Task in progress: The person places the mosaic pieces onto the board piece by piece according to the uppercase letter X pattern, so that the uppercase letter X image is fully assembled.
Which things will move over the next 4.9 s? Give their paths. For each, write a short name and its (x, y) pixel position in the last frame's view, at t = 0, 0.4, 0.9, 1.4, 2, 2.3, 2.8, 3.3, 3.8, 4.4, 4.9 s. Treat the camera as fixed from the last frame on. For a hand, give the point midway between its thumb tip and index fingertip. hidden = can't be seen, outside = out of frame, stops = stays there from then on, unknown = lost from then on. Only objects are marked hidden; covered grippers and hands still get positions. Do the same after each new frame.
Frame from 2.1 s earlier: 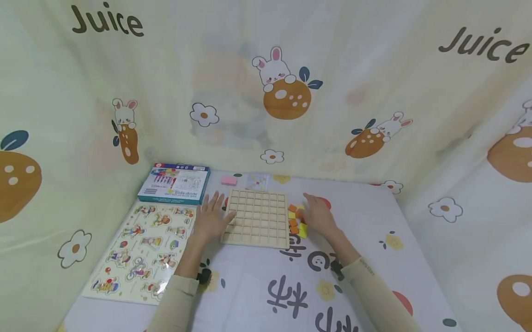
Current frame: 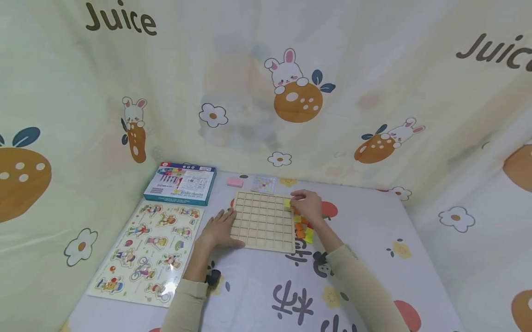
yellow square tile: (288, 203) (269, 200) (255, 199) (248, 201) stops
right hand: (300, 197) (281, 194) (266, 193) (260, 194) (258, 197) (261, 194) (274, 192) (289, 198) (303, 209) stops

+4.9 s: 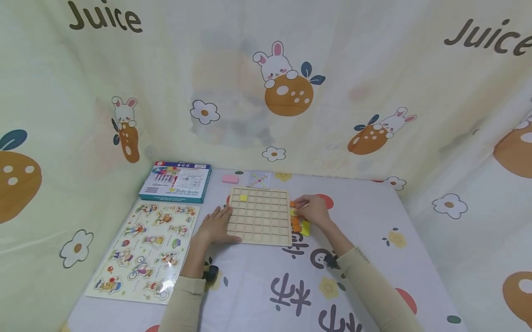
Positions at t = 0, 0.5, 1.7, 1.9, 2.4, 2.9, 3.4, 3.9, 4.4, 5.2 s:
yellow square tile: (293, 212) (285, 208) (258, 205) (256, 205) (251, 205) stops
right hand: (302, 206) (295, 201) (269, 198) (266, 198) (262, 199) (261, 201) (272, 196) (293, 198) (311, 208) (317, 212)

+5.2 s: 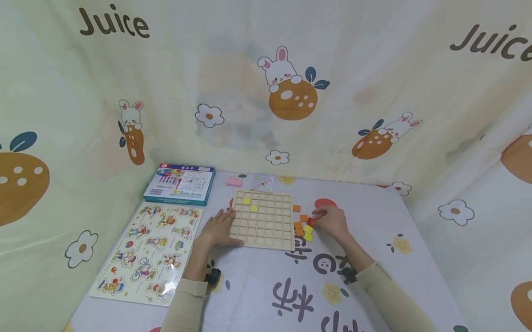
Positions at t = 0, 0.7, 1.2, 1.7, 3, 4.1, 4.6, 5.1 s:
red square tile: (310, 221) (289, 213) (273, 213) (265, 215) stops
yellow square tile: (308, 229) (308, 229) (308, 229) (308, 229) (308, 229) (308, 229) (308, 228) (296, 221)
right hand: (321, 216) (299, 208) (283, 208) (275, 208) (281, 212) (316, 223) (317, 223) (306, 216)

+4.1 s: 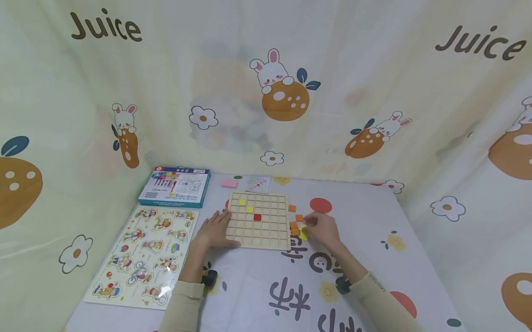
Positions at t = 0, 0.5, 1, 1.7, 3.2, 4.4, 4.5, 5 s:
yellow square tile: (304, 230) (303, 227) (292, 221) (270, 222) (265, 225) stops
yellow square tile: (304, 236) (304, 236) (304, 236) (304, 236) (304, 236) (303, 234) (302, 233) (291, 230)
right hand: (311, 223) (312, 222) (302, 215) (280, 216) (301, 218) (312, 228) (312, 226) (300, 223)

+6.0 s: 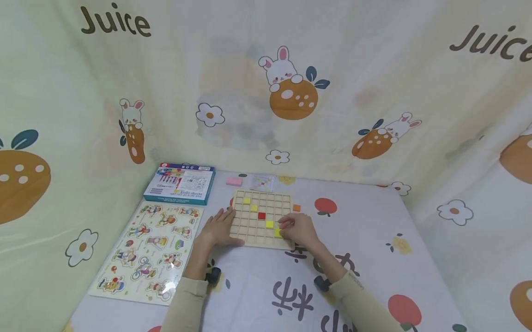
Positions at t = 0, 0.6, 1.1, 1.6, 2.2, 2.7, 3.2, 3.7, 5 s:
orange square tile: (297, 207) (297, 207) (297, 207) (297, 207) (290, 204) (280, 202) stops
orange square tile: (303, 218) (303, 218) (303, 218) (303, 218) (303, 218) hidden hidden hidden (293, 210)
right hand: (288, 226) (293, 221) (306, 204) (306, 204) (299, 198) (290, 197) (289, 198) (303, 206) (303, 203)

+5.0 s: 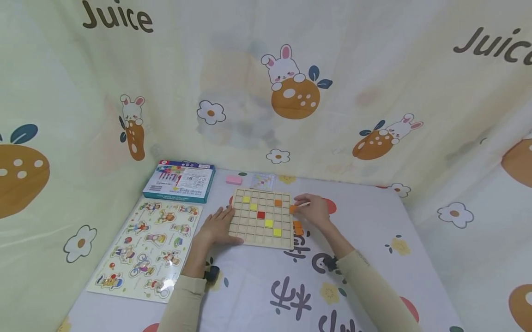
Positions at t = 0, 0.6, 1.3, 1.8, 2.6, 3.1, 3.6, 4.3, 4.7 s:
orange square tile: (293, 209) (275, 207) (269, 209) (270, 209) (270, 209) (270, 209) (270, 209) hidden hidden
orange square tile: (297, 224) (297, 224) (297, 224) (297, 224) (297, 224) (298, 222) (284, 216) (260, 218) (254, 220)
right hand: (303, 203) (285, 201) (280, 203) (285, 204) (303, 221) (305, 215) (293, 209) (271, 210) (264, 212)

